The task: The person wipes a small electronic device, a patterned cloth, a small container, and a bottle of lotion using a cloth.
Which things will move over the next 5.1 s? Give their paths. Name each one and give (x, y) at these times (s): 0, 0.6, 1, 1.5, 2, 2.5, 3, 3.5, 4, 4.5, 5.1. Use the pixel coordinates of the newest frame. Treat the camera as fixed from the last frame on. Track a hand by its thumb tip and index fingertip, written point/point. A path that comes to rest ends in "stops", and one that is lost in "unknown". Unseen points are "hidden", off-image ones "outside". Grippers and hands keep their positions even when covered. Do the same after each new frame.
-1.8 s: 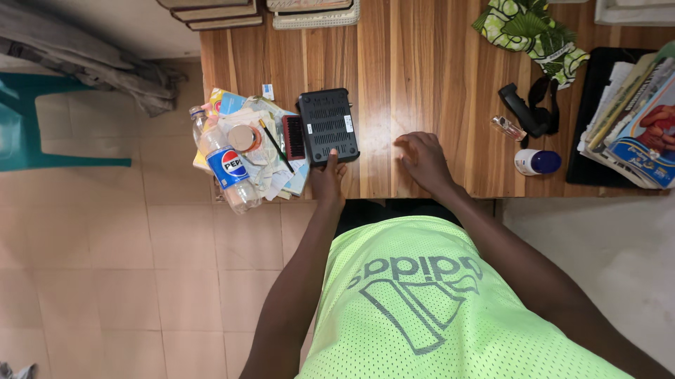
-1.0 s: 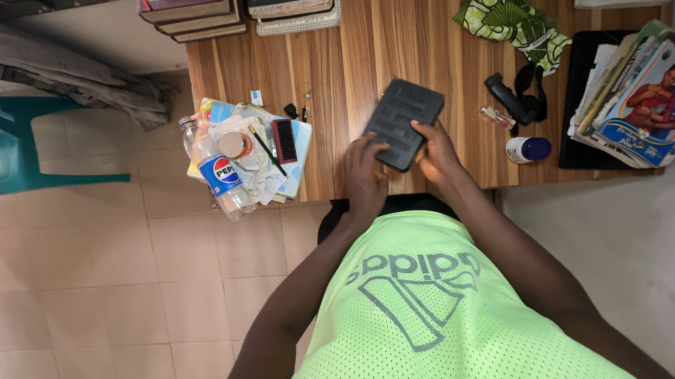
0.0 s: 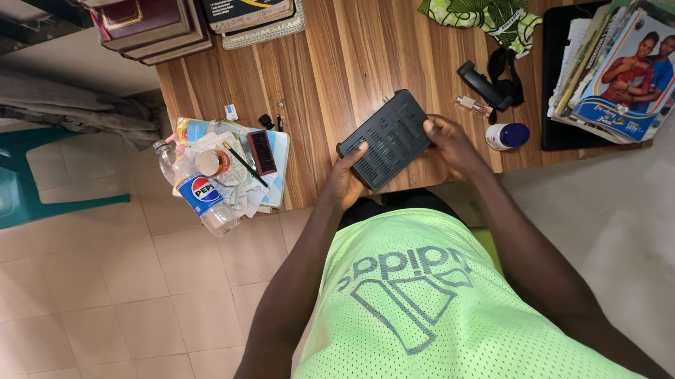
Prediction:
black set-top box: (386, 140) (390, 134) (377, 108) (377, 99) (377, 93) (393, 72) (378, 84) (390, 83) (386, 107) (387, 90) (391, 73)
green patterned cloth: (487, 17) outside (439, 0) outside (440, 35) (377, 116) (372, 77) (360, 122) (388, 44) (365, 84) (361, 111)
left hand: (362, 146)/(371, 138) (324, 144)/(365, 131) (321, 130)/(354, 111) (328, 121)/(356, 107) (348, 111)/(364, 92) (331, 102)/(375, 100) (334, 101)/(359, 86) (335, 119)/(360, 107) (348, 111)/(372, 103) (335, 107)/(360, 95) (339, 116)/(358, 107)
right hand: (429, 123)/(420, 122) (476, 19)/outside (443, 14)/outside (452, 10)/outside (435, 56)/(431, 25) (379, 158)/(377, 149) (386, 92)/(385, 83) (367, 158)/(353, 140) (400, 69)/(399, 63) (379, 104)/(360, 97) (370, 144)/(351, 136)

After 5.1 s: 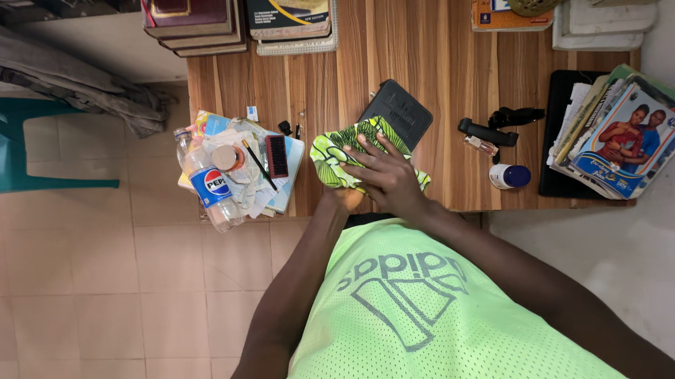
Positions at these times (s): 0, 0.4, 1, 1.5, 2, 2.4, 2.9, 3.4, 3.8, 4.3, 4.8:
black set-top box: (393, 116) (378, 141) (382, 129) (379, 133) (367, 101) (362, 93) (390, 150) (404, 159) (404, 167) (387, 170) (407, 171)
green patterned cloth: (355, 153) (397, 85) (416, 95) (408, 81) (363, 142) (348, 142) (405, 74) (404, 84) (414, 92) (384, 128) (421, 100)
left hand: (337, 144)/(357, 140) (340, 139)/(366, 134) (337, 137)/(365, 129) (371, 129)/(377, 131) (352, 139)/(366, 130) (346, 138)/(364, 123) (373, 139)/(393, 143) (384, 137)/(409, 148) (409, 189)/(400, 129) (413, 179)/(394, 137) (405, 196)/(409, 140)
right hand: (360, 178)/(344, 168) (405, 107)/(398, 93) (414, 95)/(421, 76) (394, 95)/(403, 76) (388, 181)/(363, 155) (383, 172)/(349, 158) (409, 64)/(397, 52) (422, 81)/(393, 82) (407, 105)/(410, 82) (397, 141)/(382, 124) (428, 100)/(417, 90)

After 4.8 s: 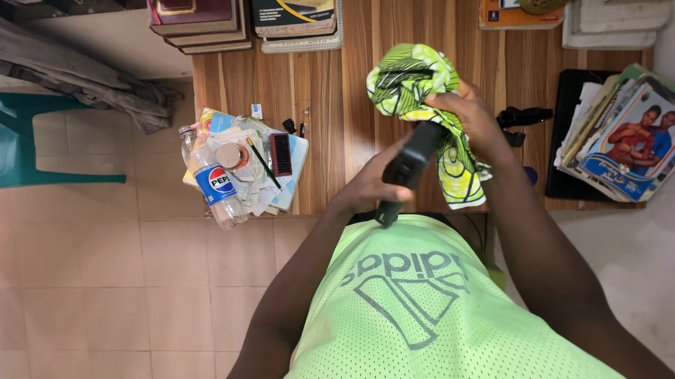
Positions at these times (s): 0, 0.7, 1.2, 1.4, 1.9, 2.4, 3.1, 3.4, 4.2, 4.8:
black set-top box: (409, 168) (380, 141) (359, 112) (357, 105) (388, 107) (389, 130) (362, 103) (374, 109) (387, 90) (374, 102)
green patterned cloth: (424, 97) (435, 100) (438, 141) (454, 141) (453, 126) (453, 105) (421, 152) (456, 120) (371, 130) (358, 154)
left hand: (408, 194)/(412, 138) (354, 126)/(375, 122) (322, 111)/(343, 100) (328, 107)/(340, 94) (368, 123)/(378, 107) (370, 127)/(366, 116) (326, 111)/(341, 101) (340, 115)/(358, 114) (351, 128)/(371, 128) (355, 121)/(374, 125)
right hand: (431, 97)/(420, 87) (425, 103)/(423, 93) (434, 148)/(430, 137) (453, 144)/(450, 127) (428, 127)/(452, 98) (438, 117)/(451, 81) (419, 186)/(415, 166) (444, 145)/(444, 117) (399, 150)/(381, 147) (384, 178)/(366, 176)

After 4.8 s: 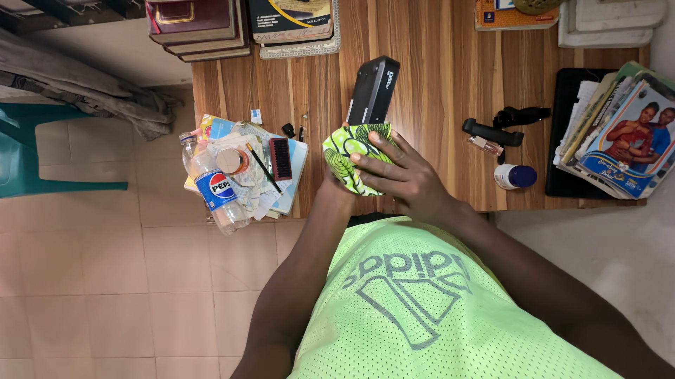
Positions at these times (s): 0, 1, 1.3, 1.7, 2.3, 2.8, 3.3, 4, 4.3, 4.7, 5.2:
black set-top box: (371, 103) (361, 104) (368, 107) (342, 116) (400, 125) (455, 157) (470, 156) (634, 151) (665, 143) (660, 145) (648, 148)
green patterned cloth: (354, 156) (399, 134) (385, 139) (389, 156) (405, 185) stops
left hand: (352, 122)/(372, 126) (334, 118)/(350, 118) (339, 123)/(360, 120) (313, 130)/(325, 122) (391, 156)/(375, 133) (424, 178)/(433, 150) (430, 155)/(433, 139) (443, 173)/(448, 165) (429, 173)/(432, 164) (432, 169)/(436, 160) (459, 168)/(464, 161)
right hand: (382, 179)/(364, 177) (415, 165)/(390, 156) (406, 168)/(378, 160) (413, 186)/(385, 170) (473, 121)/(433, 118) (499, 157)/(483, 142) (496, 196)/(512, 166) (653, 187)/(643, 175) outside outside/(669, 167) (647, 180)/(644, 179)

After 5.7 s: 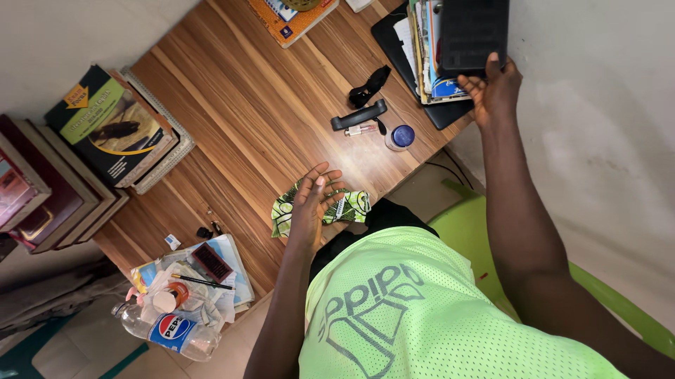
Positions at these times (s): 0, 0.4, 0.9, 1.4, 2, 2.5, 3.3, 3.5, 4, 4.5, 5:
empty Pepsi bottle: (169, 331) (169, 331) (169, 331) (169, 331) (169, 331) (169, 331) (142, 354) (138, 370) (110, 378) (180, 262) (192, 250)
small orange jar with silver lid: (169, 298) (169, 298) (169, 298) (169, 298) (169, 298) (169, 298) (169, 298) (155, 292) (159, 280) (249, 218) (274, 205)
left hand: (321, 179)/(328, 166) (321, 180)/(328, 167) (309, 194)/(315, 178) (253, 231)/(257, 213) (201, 305)/(203, 283) (169, 352)/(159, 346) (158, 345)/(138, 363) (153, 357)/(142, 369) (134, 359)/(122, 362) (216, 250)/(197, 245) (239, 231)/(230, 220)
right hand: (495, 50)/(485, 52) (485, 63)/(506, 54) (396, 135)/(393, 136) (294, 202)/(288, 199) (219, 259)/(212, 258) (206, 289)/(200, 288) (162, 313)/(137, 306) (153, 319)/(106, 317) (150, 313)/(115, 303) (229, 255)/(214, 226) (254, 240)/(246, 208)

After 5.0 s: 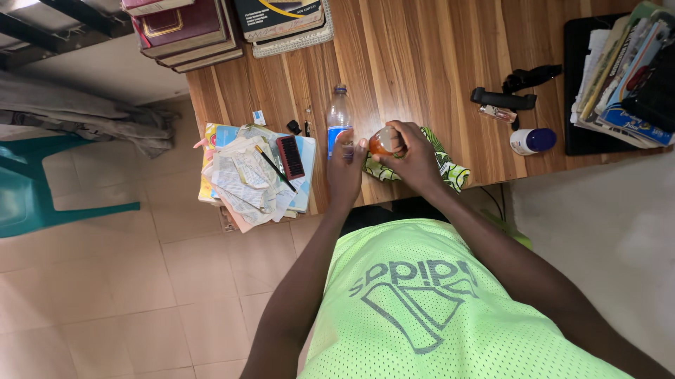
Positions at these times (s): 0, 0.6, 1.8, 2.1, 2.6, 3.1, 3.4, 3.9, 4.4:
green patterned cloth: (435, 158) (407, 159) (372, 124) (394, 106) (359, 142) (394, 111) (401, 104) (439, 79) (409, 109)
empty Pepsi bottle: (340, 133) (329, 142) stops
small orange jar with silver lid: (386, 142) (352, 158) (375, 137) (382, 131) (376, 140) (371, 148) (375, 132) (388, 126) hidden
left hand: (363, 144)/(351, 132) (353, 155)/(347, 144) (381, 136)/(383, 118) (381, 134)/(395, 119) (353, 137)/(372, 127) (356, 118)/(375, 113) (364, 110)/(383, 120) (369, 116)/(389, 105) (383, 118)/(390, 106)
right hand: (374, 160)/(387, 125) (418, 172)/(403, 155) (383, 148)/(381, 124) (400, 99)/(401, 98) (373, 163)/(363, 135) (390, 112)/(379, 104) (394, 117)/(401, 94) (449, 68)/(431, 65) (404, 128)/(414, 95)

